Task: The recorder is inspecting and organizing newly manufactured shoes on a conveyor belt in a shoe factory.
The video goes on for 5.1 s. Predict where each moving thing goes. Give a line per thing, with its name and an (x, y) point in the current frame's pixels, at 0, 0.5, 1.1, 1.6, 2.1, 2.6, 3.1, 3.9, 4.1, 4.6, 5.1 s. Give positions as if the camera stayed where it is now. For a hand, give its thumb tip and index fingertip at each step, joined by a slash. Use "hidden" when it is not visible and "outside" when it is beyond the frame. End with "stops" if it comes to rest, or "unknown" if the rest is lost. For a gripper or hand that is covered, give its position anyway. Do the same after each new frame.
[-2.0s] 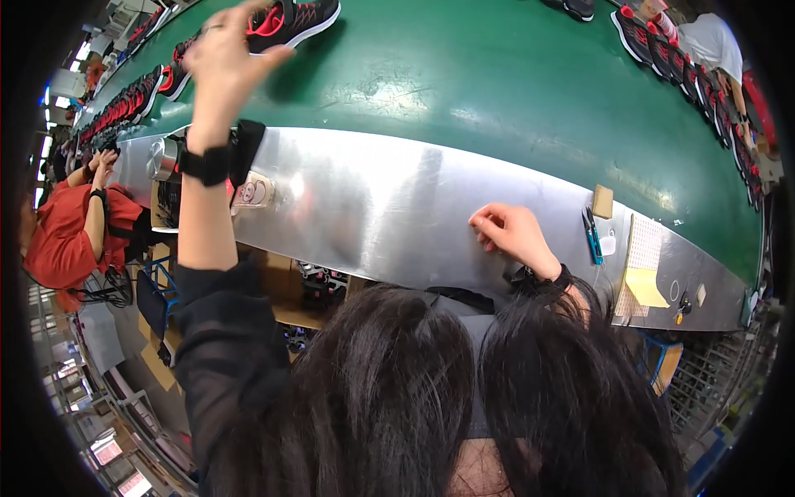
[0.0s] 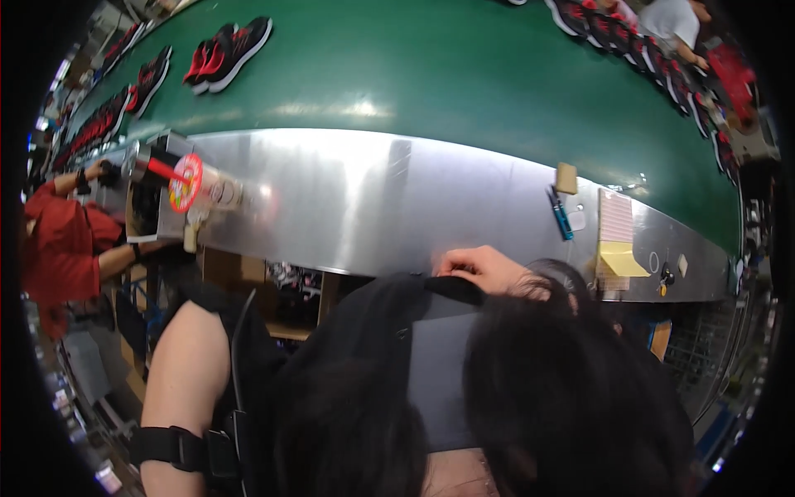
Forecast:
right hand: (452, 277)/(448, 274) (454, 274)/(446, 273) (449, 273)/(443, 273) (449, 265)/(444, 262) (441, 263)/(438, 256) (444, 239)/(437, 234) (423, 305)/(395, 283) (481, 255)/(482, 251) (479, 256)/(479, 255) (482, 285)/(483, 291) unknown

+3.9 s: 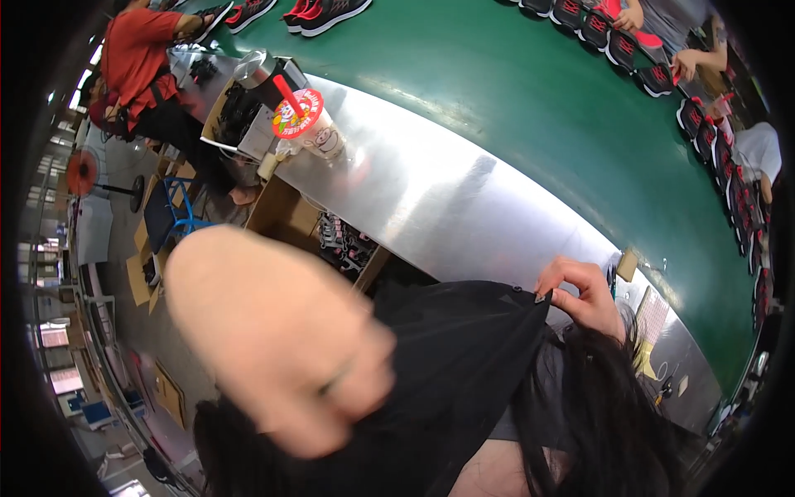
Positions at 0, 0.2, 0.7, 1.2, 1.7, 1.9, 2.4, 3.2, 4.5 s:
left hand: (309, 485)/(332, 466) outside (338, 495)/(350, 481) (368, 479)/(372, 465) (504, 215)/(505, 208) (536, 221)/(538, 216) (549, 221)/(549, 218) (531, 228)/(526, 225) (548, 217)/(545, 217)
right hand: (538, 301)/(538, 298) (534, 301)/(533, 300) (531, 328)/(527, 334) unknown

